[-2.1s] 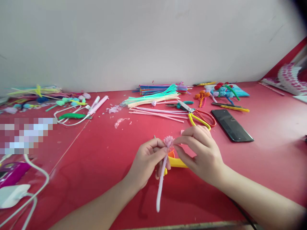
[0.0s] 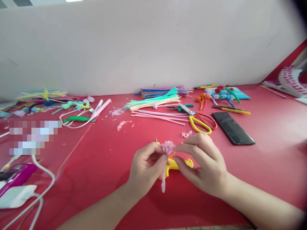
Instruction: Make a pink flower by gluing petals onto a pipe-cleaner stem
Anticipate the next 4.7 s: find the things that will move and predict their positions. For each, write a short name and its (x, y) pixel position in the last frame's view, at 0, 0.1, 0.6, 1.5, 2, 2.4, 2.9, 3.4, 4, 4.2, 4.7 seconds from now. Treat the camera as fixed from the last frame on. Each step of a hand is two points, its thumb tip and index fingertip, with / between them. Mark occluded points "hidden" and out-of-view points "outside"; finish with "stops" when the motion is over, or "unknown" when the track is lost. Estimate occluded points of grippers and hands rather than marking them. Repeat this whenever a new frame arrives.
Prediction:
pink flower on pipe-cleaner stem: (167, 153) (167, 153) (170, 153) (171, 154) (165, 151) (158, 149) (149, 135) (152, 136) stops
yellow hot glue gun: (172, 164) (172, 164) (172, 164) (172, 164) (172, 164) (167, 166) (181, 137) (187, 166) (185, 161) stops
left hand: (166, 154)/(164, 161) (167, 155)/(165, 162) (170, 157)/(168, 164) (168, 161)/(171, 163) (160, 155)/(166, 154) (153, 151)/(160, 151) (149, 139)/(152, 141) (152, 137)/(154, 142) stops
right hand: (181, 156)/(178, 152) (180, 156)/(177, 153) (180, 153)/(177, 156) (180, 161)/(178, 161) (178, 157)/(177, 155) (181, 170)/(169, 160) (183, 146)/(182, 141) (180, 171)/(182, 166) (179, 164)/(188, 166) stops

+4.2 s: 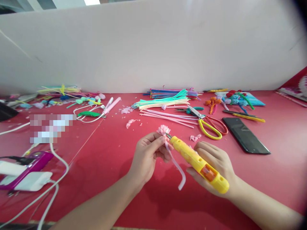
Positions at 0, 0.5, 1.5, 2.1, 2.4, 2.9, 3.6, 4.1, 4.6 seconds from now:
pink flower on pipe-cleaner stem: (165, 137) (164, 137) (167, 138) (173, 144) (174, 147) (179, 151) stops
yellow hot glue gun: (198, 163) (197, 162) (179, 166) (188, 165) stops
small pink petal: hidden hidden hidden (192, 137) (183, 141) (184, 149) (184, 149) (185, 150) hidden
left hand: (166, 138)/(166, 143) (166, 137)/(165, 143) (168, 139)/(167, 144) (174, 145)/(173, 150) (176, 146)/(175, 152) (181, 151)/(179, 157) (180, 150)/(178, 156) (182, 152)/(180, 157) (182, 153)/(181, 158)
right hand: (189, 166)/(198, 169) (188, 165)/(199, 170) (183, 163)/(179, 157) (193, 138)/(193, 141) (191, 144)/(186, 145) (190, 149)/(192, 146) (190, 150)/(188, 150) (192, 151)/(190, 153) (192, 153)/(191, 155)

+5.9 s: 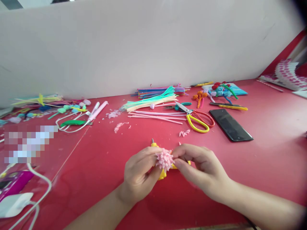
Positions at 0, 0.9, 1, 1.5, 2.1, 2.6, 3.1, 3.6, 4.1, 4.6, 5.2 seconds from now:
pink flower on pipe-cleaner stem: (164, 160) (166, 160) (166, 160) (155, 142) (146, 136) (148, 138) (148, 138) (148, 138) (143, 135) (152, 139) (156, 143)
yellow hot glue gun: (169, 166) (169, 166) (169, 166) (169, 166) (176, 141) (179, 157) (180, 158) (181, 158) (178, 152) (172, 161) (172, 161)
left hand: (162, 163)/(168, 162) (161, 163)/(169, 163) (162, 163)/(170, 162) (155, 148)/(155, 148) (148, 138)/(147, 142) (150, 139)/(148, 144) (150, 140)/(149, 145) (150, 139)/(149, 145) (145, 136)/(143, 140) (153, 142)/(152, 146) (156, 145)/(156, 149)
right hand: (175, 161)/(172, 167) (179, 162)/(177, 164) (179, 163)/(176, 165) (172, 161)/(170, 154) (180, 150)/(178, 143) (175, 163)/(180, 163) (175, 163)/(183, 165) (175, 163)/(184, 165) (174, 158)/(177, 157) (180, 142)/(178, 142) (184, 130)/(183, 133)

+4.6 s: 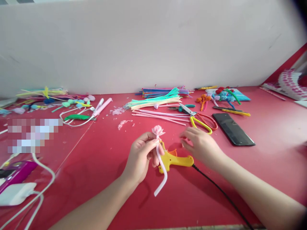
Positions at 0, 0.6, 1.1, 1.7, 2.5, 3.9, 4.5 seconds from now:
pink flower on pipe-cleaner stem: (157, 137) (161, 141) (168, 146) (170, 148) (170, 148) (172, 149) (166, 155)
small pink petal: hidden (186, 130) (174, 144) (174, 146) (174, 147) hidden hidden
left hand: (158, 140)/(158, 144) (161, 143)/(161, 147) (168, 146)/(167, 151) (172, 148)/(170, 154) (171, 149)/(169, 155) (172, 152)/(172, 155) (167, 158)/(172, 152)
right hand: (183, 142)/(181, 142) (188, 131)/(186, 134) (181, 146)/(180, 149) (179, 147)/(179, 151) (180, 149)/(179, 146) (182, 150)/(181, 151) (183, 166)/(181, 166)

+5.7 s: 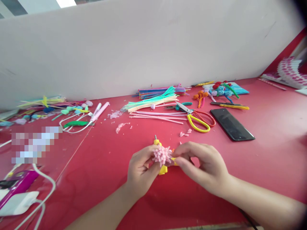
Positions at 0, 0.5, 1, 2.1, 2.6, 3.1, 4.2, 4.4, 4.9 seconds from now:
pink flower on pipe-cleaner stem: (162, 156) (149, 137) (146, 136) (149, 138) (148, 137) (147, 138) (162, 147) (164, 147) (166, 150)
yellow hot glue gun: (168, 164) (165, 160) (183, 151) (181, 155) (179, 155) (166, 159) (173, 160) stops
small pink petal: hidden hidden hidden hidden hidden hidden (175, 141) (172, 143) (169, 147)
left hand: (164, 158)/(167, 157) (151, 139)/(154, 142) (148, 137)/(148, 141) (150, 139)/(150, 144) (149, 138)/(149, 142) (148, 139)/(149, 144) (163, 146)/(163, 153) (164, 147)/(165, 153) (168, 150)/(168, 157)
right hand: (178, 157)/(177, 160) (178, 167)/(170, 160) (175, 159)/(177, 155) (173, 162)/(184, 164) (174, 160)/(184, 163) (174, 163)/(168, 155) (181, 140)/(177, 142) (179, 144)/(175, 147) (175, 146)/(173, 149)

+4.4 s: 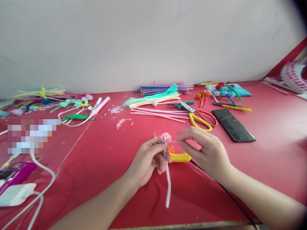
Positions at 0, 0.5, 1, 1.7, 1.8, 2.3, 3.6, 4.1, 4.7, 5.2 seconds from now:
pink flower on pipe-cleaner stem: (166, 144) (168, 147) (168, 147) (169, 147) (169, 147) (168, 146) (166, 153) (153, 133) (149, 132) (152, 134)
yellow hot glue gun: (175, 157) (175, 157) (175, 157) (175, 157) (175, 157) (175, 157) (175, 157) (165, 159) (185, 153) (182, 156)
left hand: (166, 144)/(167, 150) (170, 147)/(169, 154) (169, 147)/(169, 154) (170, 148)/(170, 154) (170, 147)/(170, 152) (168, 147)/(169, 151) (163, 154)/(170, 150) (156, 137)/(158, 139) (150, 134)/(150, 138) (152, 136)/(152, 140)
right hand: (182, 141)/(177, 144) (177, 144)/(175, 146) (179, 145)/(175, 146) (178, 146)/(177, 147) (179, 147)/(177, 146) (180, 150)/(178, 149) (176, 154)/(175, 157) (177, 163)/(169, 157) (177, 159)/(178, 152) (175, 162)/(184, 162)

